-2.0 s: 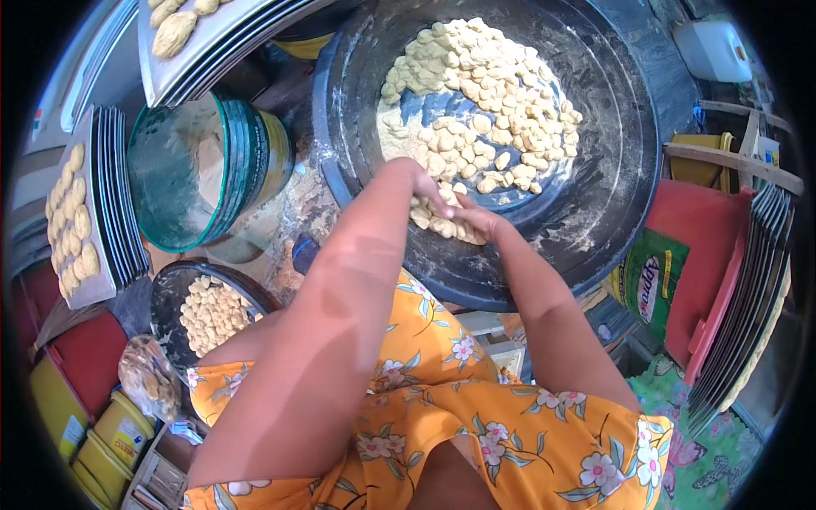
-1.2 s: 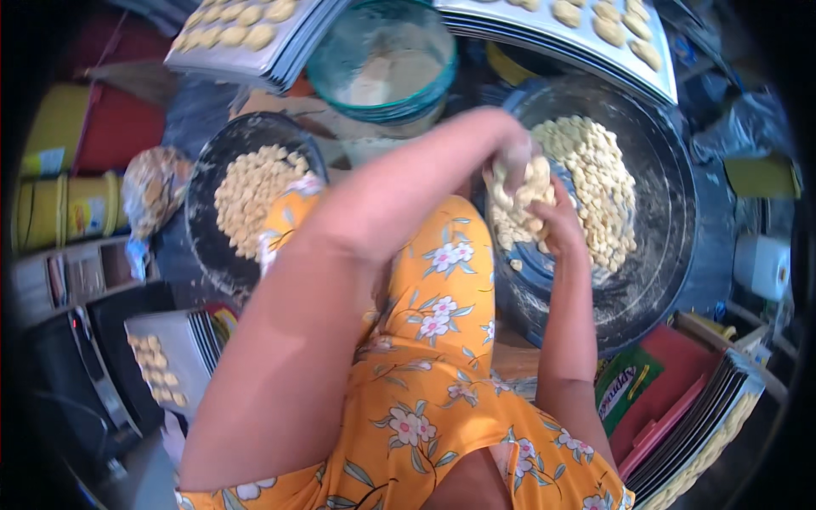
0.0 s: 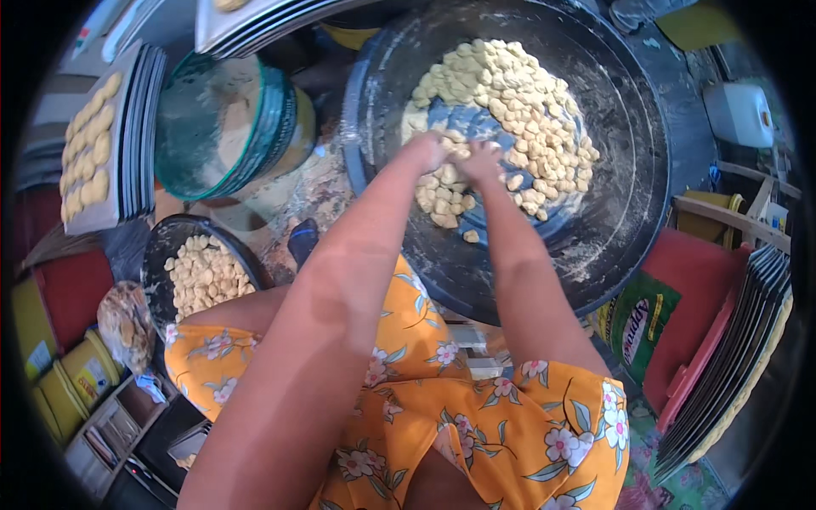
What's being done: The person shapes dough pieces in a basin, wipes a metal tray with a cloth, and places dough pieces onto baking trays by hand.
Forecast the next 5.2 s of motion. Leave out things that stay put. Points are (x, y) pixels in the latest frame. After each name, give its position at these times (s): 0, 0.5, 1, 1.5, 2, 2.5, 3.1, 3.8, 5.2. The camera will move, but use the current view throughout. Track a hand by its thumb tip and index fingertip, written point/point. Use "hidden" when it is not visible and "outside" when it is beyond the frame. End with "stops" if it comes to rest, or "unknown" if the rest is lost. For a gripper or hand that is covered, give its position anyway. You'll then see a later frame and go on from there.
handful of dough pieces: (445, 189) (466, 217) (457, 214) (463, 221) (472, 204) (151, 301) hidden hidden hidden
small handful of dough pieces: hidden hidden hidden hidden hidden (461, 203) (461, 203) (466, 225) (501, 239)
left hand: (438, 155)/(441, 142) (447, 207)/(444, 171) (431, 220)/(447, 182) (442, 215)/(455, 196) (458, 202)/(463, 172) (133, 297)/(129, 274) (399, 143)/(403, 119) (371, 129)/(373, 119) (380, 127)/(383, 117)
right hand: (447, 157)/(473, 139) (472, 206)/(488, 211) (449, 245)/(466, 202) (455, 219)/(460, 197) (467, 198)/(466, 174) (140, 299)/(136, 261) (462, 134)/(470, 114) (474, 235)/(467, 225) (503, 255)/(505, 226)

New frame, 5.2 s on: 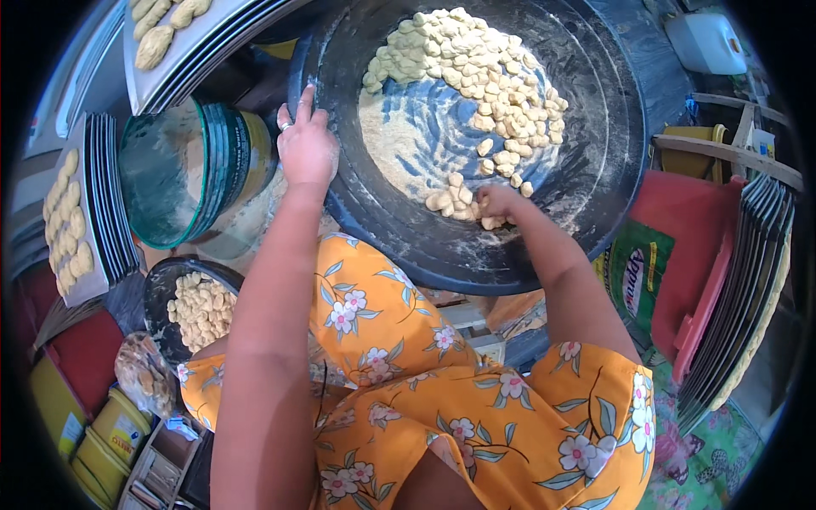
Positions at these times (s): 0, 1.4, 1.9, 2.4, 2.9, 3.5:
large dark blue plastic basin: (467, 125) (467, 125) (467, 125) (480, 130) (487, 126) (466, 128)
small handful of dough pieces: (474, 207) (473, 181) (206, 385) hidden hidden hidden
left hand: (321, 132)/(322, 120) (401, 147)/(385, 130) (178, 321)/(186, 272) (138, 366)/(146, 339) (374, 85)/(364, 74) (396, 63)/(382, 58)
right hand: (481, 221)/(477, 191) (474, 169)/(471, 145) (227, 394)/(166, 355) (404, 260)/(403, 224) (417, 266)/(422, 235) (447, 34)/(464, 15)

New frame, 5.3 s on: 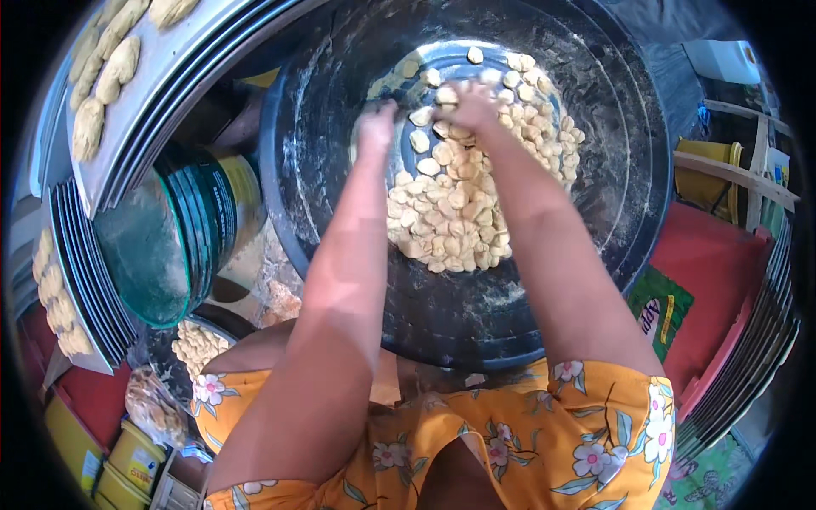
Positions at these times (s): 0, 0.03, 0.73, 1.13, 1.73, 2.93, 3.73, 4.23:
handful of dough pieces: (446, 223) (446, 223) (459, 254) (483, 263) (456, 284) (484, 313) (227, 499) hidden
left hand: (384, 111)/(385, 114) (366, 108)/(367, 112) (434, 182)/(421, 179) (486, 244)/(466, 238) (429, 220)/(397, 219) (489, 275)/(452, 216) (211, 483)/(183, 465) (227, 392)/(201, 347)
right hand: (428, 111)/(444, 86) (403, 130)/(421, 98) (421, 270)/(431, 233) (501, 210)/(517, 212) (455, 239)/(449, 239) (479, 240)/(469, 233) outside/(190, 486) (510, 194)/(514, 184)

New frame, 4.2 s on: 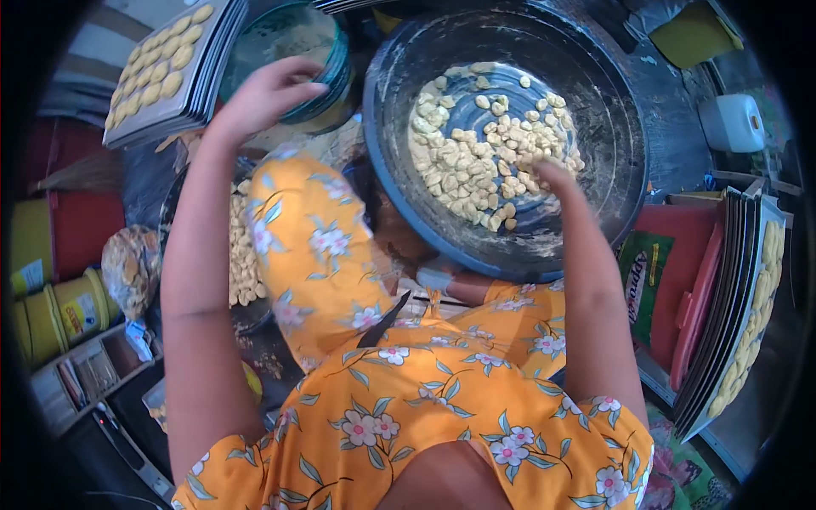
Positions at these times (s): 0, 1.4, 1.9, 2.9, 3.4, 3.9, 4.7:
handful of dough pieces: (474, 189) (459, 209) (459, 221) (511, 158) (162, 186) (224, 238) hidden
small clump of dough: hidden hidden hidden hidden hidden (291, 221) (307, 186)
left hand: (318, 89)/(319, 74) (461, 181)/(443, 172) (472, 186)/(459, 193) (495, 169)/(494, 131) (140, 234)/(128, 204) (233, 234)/(231, 230) (332, 210)/(333, 202)
right hand: (522, 162)/(528, 167) (458, 194)/(467, 199) (468, 197)/(467, 201) (510, 163)/(506, 148) (137, 220)/(145, 146) (256, 119)/(256, 98) (476, 201)/(474, 195)

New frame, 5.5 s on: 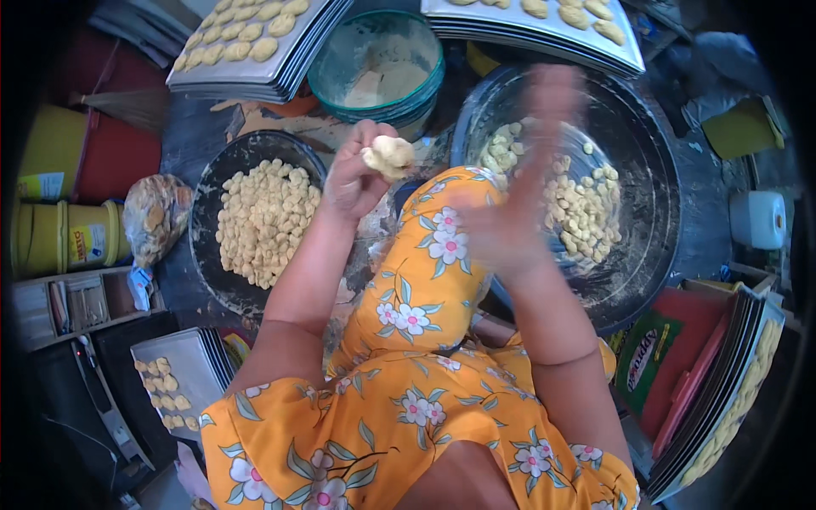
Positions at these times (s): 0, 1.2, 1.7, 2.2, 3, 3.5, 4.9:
handful of dough pieces: hidden (498, 237) (517, 249) (517, 249) (509, 262) (515, 262) (262, 136)
left hand: (374, 162)/(370, 149) (510, 197)/(518, 188) (547, 222)/(547, 215) (497, 210)/(494, 209) (509, 232)/(496, 235) (532, 254)/(513, 255) (213, 100)/(231, 90)
right hand: (435, 178)/(508, 74) (502, 256)/(501, 240) (509, 148)/(508, 133) (527, 165)/(532, 149) (502, 242)/(506, 234) (532, 260)/(520, 260) (256, 91)/(251, 91)

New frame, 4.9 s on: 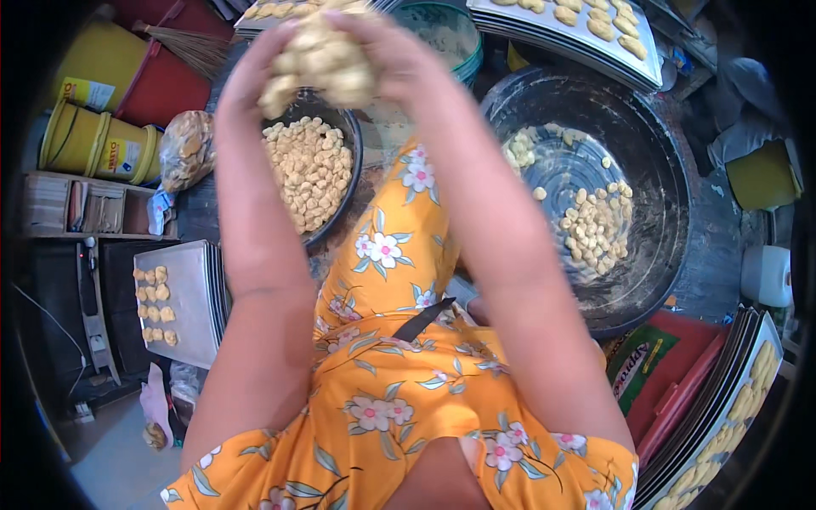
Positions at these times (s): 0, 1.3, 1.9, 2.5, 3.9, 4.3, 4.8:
few dough pieces: hidden (524, 225) (516, 232) (514, 256) (521, 270) (576, 246) hidden
left hand: (289, 28)/(303, 29) (491, 127)/(482, 111) (491, 149)/(495, 132) (507, 160)/(516, 145) (512, 163)/(517, 146) (504, 179)/(509, 167) (516, 161)/(507, 156)
right hand: (327, 21)/(321, 26) (499, 241)/(498, 236) (498, 236)/(497, 234) (512, 256)/(523, 241) (516, 275)/(526, 261) (566, 245)/(574, 247) (502, 166)/(494, 169)

